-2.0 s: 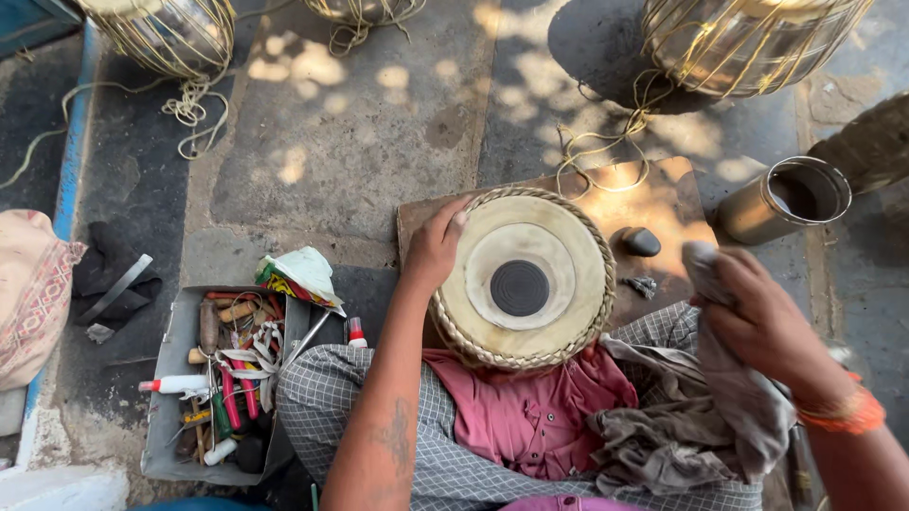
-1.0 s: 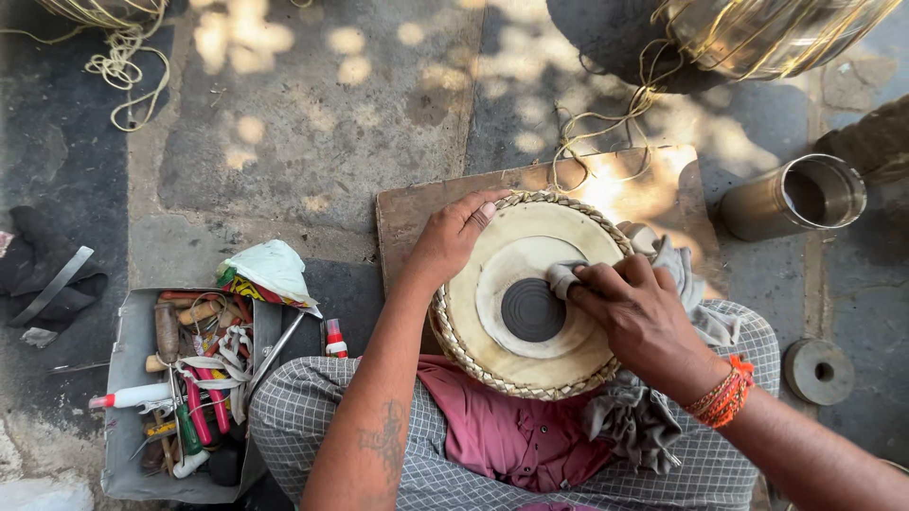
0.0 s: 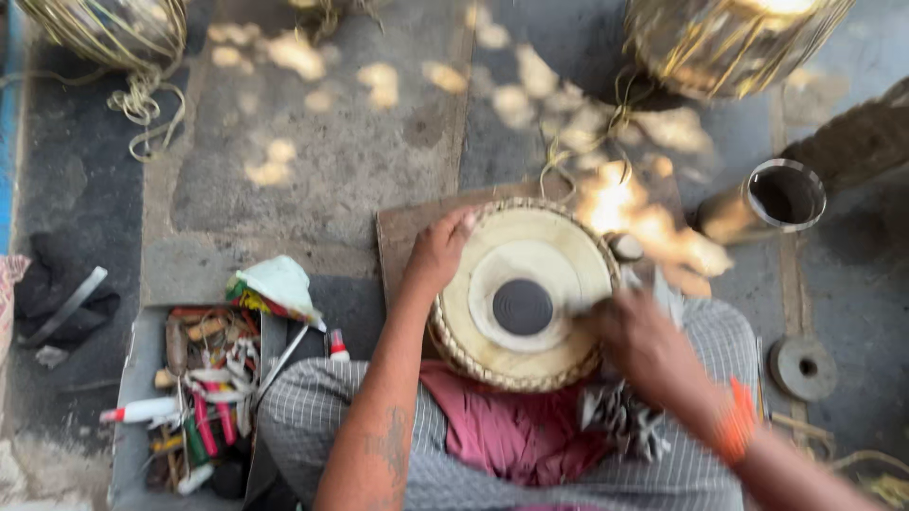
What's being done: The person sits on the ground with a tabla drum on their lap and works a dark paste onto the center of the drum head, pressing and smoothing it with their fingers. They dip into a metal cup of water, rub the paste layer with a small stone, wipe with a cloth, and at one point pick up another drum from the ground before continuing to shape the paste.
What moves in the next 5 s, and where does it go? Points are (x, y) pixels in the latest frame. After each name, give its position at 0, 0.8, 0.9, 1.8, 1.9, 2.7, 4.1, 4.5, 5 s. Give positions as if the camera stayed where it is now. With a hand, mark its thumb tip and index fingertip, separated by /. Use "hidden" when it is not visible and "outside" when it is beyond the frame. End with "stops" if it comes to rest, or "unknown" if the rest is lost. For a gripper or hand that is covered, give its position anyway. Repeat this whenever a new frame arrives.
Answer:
small tabla drum with cream head: (523, 294) (515, 298) (514, 299) (505, 299) (501, 295) (507, 301) (505, 292) (509, 294) (501, 294)
grey wiping cloth: (629, 383) (629, 371) (637, 343) (628, 344) (605, 389) (611, 383) (613, 393) (620, 361) (617, 393)
left hand: (470, 218)/(473, 207) (462, 224)/(467, 207) (460, 223)/(466, 207) (440, 234)/(443, 220) (430, 242)/(432, 226) (432, 250)/(430, 235) (435, 233)/(433, 213) (433, 237)/(431, 224) (436, 235)/(435, 225)
right hand: (607, 339)/(581, 315) (589, 342)/(554, 308) (587, 380)/(555, 351) (577, 411)/(542, 377) (584, 350)/(569, 328) (591, 363)/(563, 338) (554, 258)/(540, 231) (575, 356)/(533, 327) (556, 280)/(529, 252)

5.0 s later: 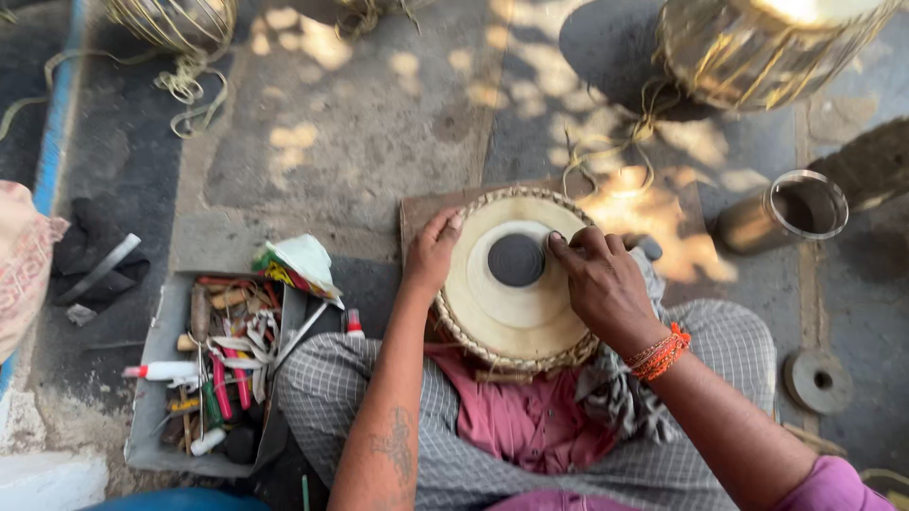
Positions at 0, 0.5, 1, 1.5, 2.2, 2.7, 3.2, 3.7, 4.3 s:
grey wiping cloth: (628, 376) (625, 379) (635, 339) (632, 373) (623, 380) (624, 386) (621, 386) (619, 334) (619, 378)
left hand: (457, 219)/(457, 210) (458, 227)/(451, 226) (454, 226)/(447, 230) (453, 227)/(446, 231) (454, 229)/(447, 232) (453, 230)/(447, 232) stops
right hand: (573, 264)/(548, 236) (586, 283)/(567, 257) (550, 341)/(527, 318) (550, 307)/(539, 282) (565, 290)/(556, 274) (569, 290)/(567, 267) (569, 288)/(560, 274) (480, 303)/(479, 296) (567, 269)/(583, 263)

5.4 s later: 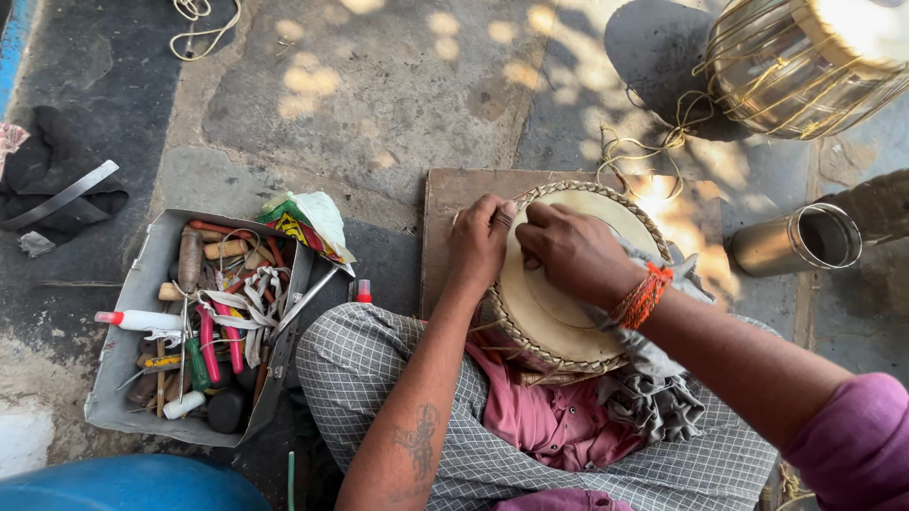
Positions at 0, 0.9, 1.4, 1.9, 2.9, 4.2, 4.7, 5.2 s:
small tabla drum with cream head: (575, 281) (563, 280) (523, 264) (537, 279) (555, 280) stops
grey wiping cloth: (650, 362) (651, 357) (654, 324) (637, 355) (663, 366) (628, 386) (644, 371) (647, 367)
left hand: (513, 204)/(504, 209) (508, 209)/(503, 204) (464, 201)/(466, 199) (478, 209)/(480, 215) (484, 211)/(491, 209) (502, 225)/(489, 217) stops
right hand: (534, 254)/(537, 249) (617, 236)/(625, 231) (520, 307)/(526, 300) (604, 237)/(617, 233) (576, 349)/(587, 340) (590, 337)/(587, 329) (571, 337)/(568, 326) (548, 330)/(537, 313)

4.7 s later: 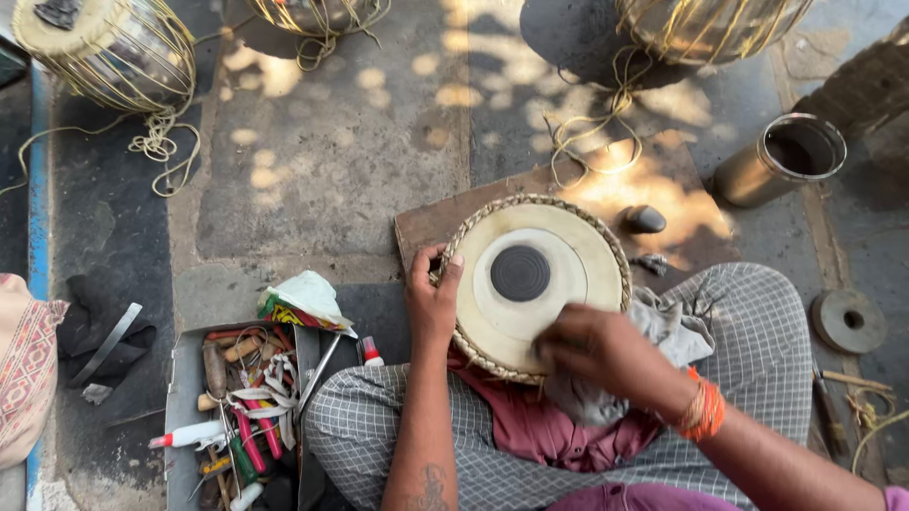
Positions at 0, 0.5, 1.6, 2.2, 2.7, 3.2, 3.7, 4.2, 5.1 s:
small tabla drum with cream head: (534, 290) (535, 289) (531, 289) (524, 288) (524, 289) (532, 289) (529, 291) (534, 286) (532, 260)
grey wiping cloth: (625, 362) (627, 357) (593, 373) (615, 356) (600, 392) (601, 398) (607, 402) (647, 363) (647, 363)
left hand: (459, 257)/(446, 250) (456, 257)/(447, 249) (416, 255)/(444, 248) (414, 257)/(436, 247) (426, 266)/(424, 253) (551, 375)/(509, 307) (552, 375)/(516, 310) (499, 318)/(448, 275) (526, 346)/(452, 268)
right hand: (550, 347)/(545, 336) (527, 346)/(512, 332) (596, 338)/(581, 323) (602, 258)/(611, 247) (586, 403)/(604, 405) (585, 424)/(592, 414) (609, 445)/(603, 420) (632, 369)/(618, 337) (610, 241)/(593, 223)

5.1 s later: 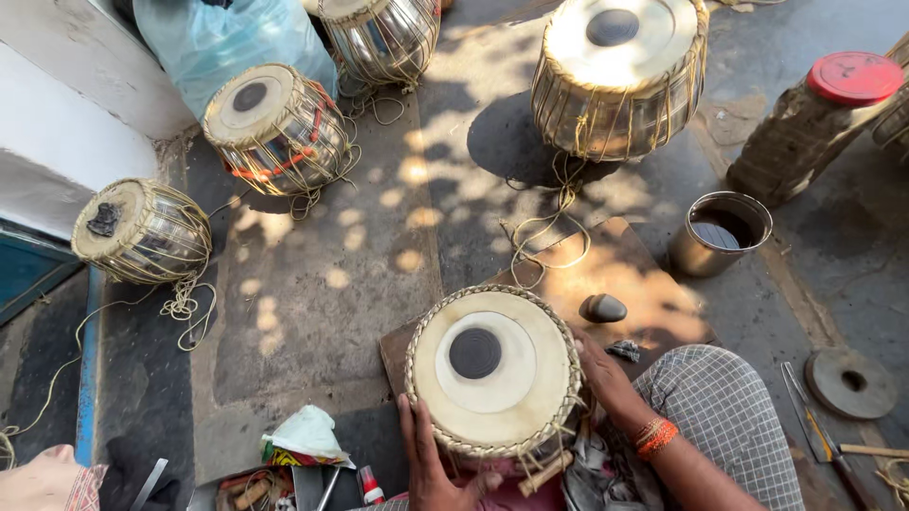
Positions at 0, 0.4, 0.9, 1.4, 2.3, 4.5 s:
small tabla drum with cream head: (493, 380) (515, 345) (439, 253) (458, 99) stops
large tabla drum with grey-white ringed head: (895, 106) (895, 106) (895, 106) (895, 106) (895, 106) outside
smooth dark polishing stone: (602, 308) (602, 308) (602, 308) (602, 308) (612, 306) (607, 269)
left hand: (500, 473)/(417, 402) (509, 394)/(459, 335) (467, 204)/(440, 171) (456, 136)/(422, 122) (424, 301)/(396, 279) (393, 341)/(381, 338)
right hand: (575, 342)/(560, 322) (591, 321)/(565, 322) (552, 348)/(533, 367) (529, 356)/(522, 371) (595, 338)/(590, 333) outside

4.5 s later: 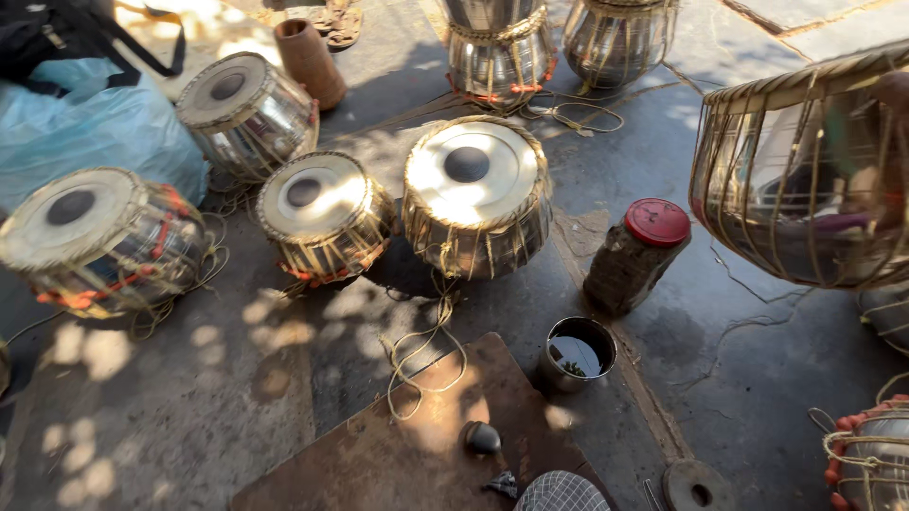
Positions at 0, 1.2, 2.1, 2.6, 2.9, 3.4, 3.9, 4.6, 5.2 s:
large tabla drum with grey-white ringed head: (810, 170) outside outside outside outside outside outside outside outside
small dark crumpled rag: (500, 484) hidden hidden (498, 440) (586, 348) (583, 344) (580, 341) (594, 328) (605, 322)
left hand: (253, 494)/(240, 489) outside outside outside outside outside outside outside outside
right hand: (728, 262)/(752, 183) (470, 499)/(445, 445) (491, 463)/(487, 442) (498, 437)/(493, 427) (580, 338)/(576, 334) (577, 332)/(573, 329) (567, 327)/(569, 315) (580, 307)/(594, 305) (594, 298)/(614, 312)

